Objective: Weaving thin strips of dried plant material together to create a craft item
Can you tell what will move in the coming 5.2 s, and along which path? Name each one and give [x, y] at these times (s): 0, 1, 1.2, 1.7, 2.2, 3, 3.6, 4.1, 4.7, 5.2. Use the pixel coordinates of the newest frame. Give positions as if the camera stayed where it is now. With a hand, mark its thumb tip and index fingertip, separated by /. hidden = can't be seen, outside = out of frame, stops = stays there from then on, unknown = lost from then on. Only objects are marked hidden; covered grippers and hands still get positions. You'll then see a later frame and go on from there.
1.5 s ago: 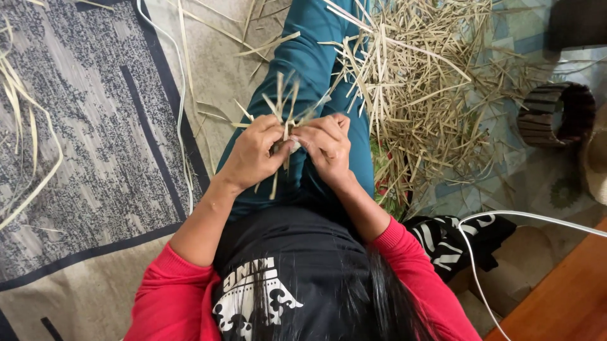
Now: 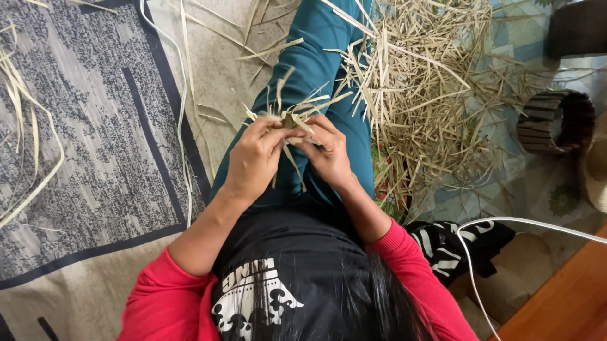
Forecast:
small woven straw piece with loose strip ends: [290, 124] [286, 122] [289, 122] [296, 131] [292, 128] [310, 121] [311, 124] [317, 121] [314, 124] [312, 115]
left hand: [283, 138]/[289, 133] [278, 132]/[282, 130] [281, 131]/[286, 132] [301, 143]/[291, 148] [287, 143]/[292, 142] [314, 129]/[306, 127] [311, 128]/[299, 131] [318, 123]/[308, 131] [321, 133]/[318, 128] [312, 115]/[304, 125]
right hand: [291, 139]/[289, 133] [294, 141]/[288, 137] [293, 141]/[286, 136] [300, 132]/[300, 131] [301, 145]/[300, 144] [316, 142]/[313, 135] [332, 134]/[346, 133] [373, 129]/[371, 134] [321, 135]/[322, 127] [314, 135]/[313, 127]

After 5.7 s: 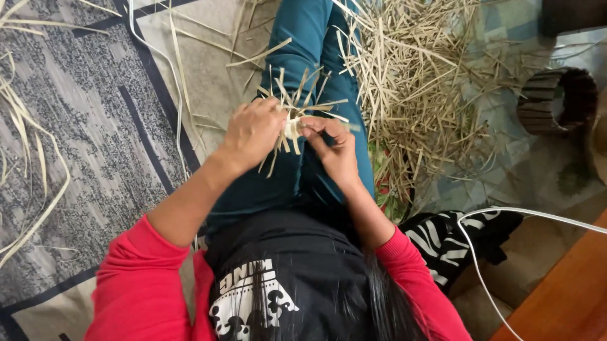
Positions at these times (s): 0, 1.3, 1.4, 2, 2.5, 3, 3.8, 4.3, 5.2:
small woven straw piece with loose strip ends: [291, 122] [297, 131] [295, 130] [299, 133] [307, 129] [310, 117] [295, 121] stops
left hand: [282, 121]/[283, 121] [292, 127]/[290, 137] [293, 130]/[289, 140] [296, 138]/[292, 140] [309, 136]/[303, 138] [305, 128]/[303, 128] [295, 131]/[290, 128] [297, 129]/[293, 132] [297, 131]/[298, 130]
right hand: [303, 132]/[303, 123] [296, 130]/[301, 129] [299, 133]/[300, 130] [299, 152]/[295, 150] [312, 125]/[313, 119] [312, 141]/[314, 138] [312, 137]/[299, 127] [304, 127]/[306, 120] [300, 131]/[298, 124]

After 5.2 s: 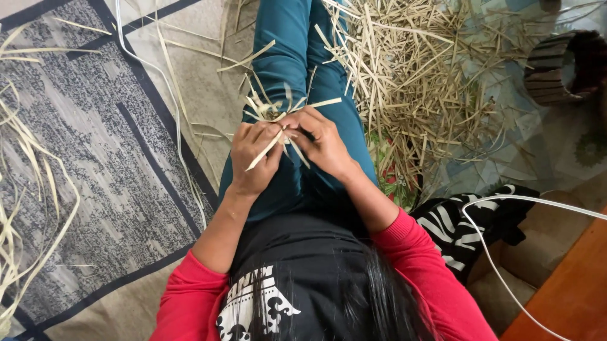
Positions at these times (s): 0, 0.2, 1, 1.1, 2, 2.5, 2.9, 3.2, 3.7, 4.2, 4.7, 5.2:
small woven straw piece with loose strip ends: [279, 124] [277, 125] [265, 125] [265, 124] [277, 124] [276, 128] [276, 129] [275, 129] [283, 132] [262, 105] [272, 106] [272, 114]
left hand: [282, 133]/[283, 131] [277, 126]/[273, 137] [257, 137]/[260, 135] [262, 138]/[261, 137] [271, 137]/[274, 140] [279, 138]/[279, 138] [276, 137]/[275, 138] [275, 136]/[275, 140] [292, 145]/[283, 145] [263, 123]/[264, 128] [278, 116]/[267, 116] [256, 117]/[266, 129]
right hand: [285, 132]/[282, 125] [287, 130]/[285, 123] [277, 134]/[270, 123] [278, 135]/[270, 124] [284, 144]/[279, 141] [293, 136]/[280, 132] [278, 138]/[283, 128] [285, 141]/[282, 139] [300, 141]/[292, 140] [299, 144]/[293, 137] [273, 132]/[288, 114] [278, 135]/[274, 116]

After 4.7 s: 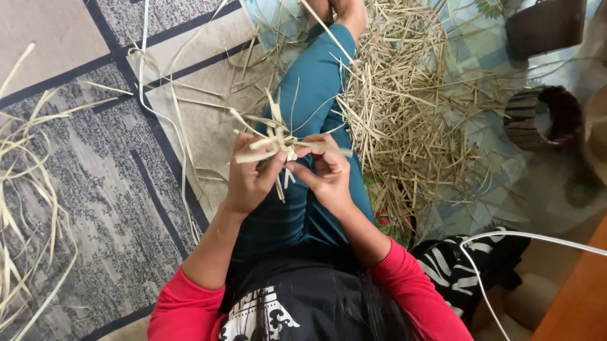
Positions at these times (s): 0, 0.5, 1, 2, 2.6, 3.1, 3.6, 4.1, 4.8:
small woven straw piece with loose strip ends: [285, 145] [283, 151] [285, 150] [297, 149] [291, 149] [287, 150] [281, 150] stops
left hand: [289, 153]/[280, 153] [270, 154]/[278, 164] [283, 159]/[280, 161] [294, 162]/[295, 164] [285, 161]/[290, 165] [297, 163]/[284, 166] [285, 156]/[274, 167] [286, 155]/[271, 154] [281, 159]/[271, 149]
right hand: [285, 165]/[298, 151] [288, 169]/[285, 153] [293, 168]/[288, 156] [314, 184]/[300, 168] [301, 169]/[299, 167] [302, 164]/[296, 156] [303, 178]/[289, 168] [286, 160]/[285, 152] [284, 160]/[283, 154]

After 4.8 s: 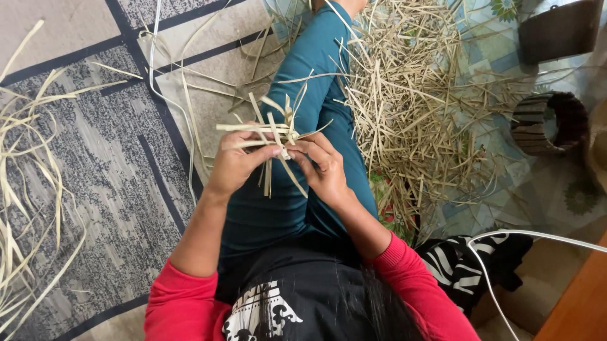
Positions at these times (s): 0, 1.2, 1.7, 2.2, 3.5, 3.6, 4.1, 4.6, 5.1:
left hand: [286, 151]/[276, 140] [269, 156]/[266, 118] [248, 139]/[243, 96] [281, 148]/[270, 147] [290, 150]/[284, 152] [287, 153]/[281, 152] [291, 161]/[287, 157] [284, 155]/[286, 156] [280, 154]/[276, 155]
right hand: [289, 151]/[288, 145] [292, 149]/[280, 144] [294, 151]/[271, 144] [299, 151]/[277, 144] [297, 162]/[291, 157] [299, 170]/[287, 160] [304, 169]/[290, 152] [295, 156]/[296, 138] [304, 167]/[287, 156]

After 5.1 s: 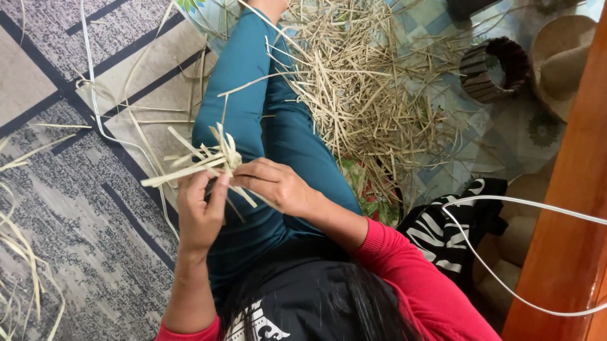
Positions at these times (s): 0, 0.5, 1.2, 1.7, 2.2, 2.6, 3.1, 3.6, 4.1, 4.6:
small woven straw piece with loose strip ends: [227, 164] [218, 167] [205, 167] [208, 168] [208, 173] [200, 170] [211, 171] [216, 169] [214, 168] [222, 170]
left hand: [228, 177]/[226, 179] [226, 179]/[221, 182] [214, 175]/[202, 181] [215, 175]/[209, 166] [194, 156]/[195, 150] [169, 202]/[164, 193] [211, 180]/[204, 183] [224, 183]/[222, 177] [213, 177]/[213, 177] [227, 181]/[227, 175]
right hand: [246, 187]/[230, 180] [229, 178]/[233, 158] [214, 182]/[212, 171] [218, 180]/[219, 171] [217, 182]/[203, 186] [214, 179]/[198, 168] [232, 170]/[214, 168] [224, 184]/[221, 178] [228, 191]/[223, 187] [238, 174]/[229, 168]

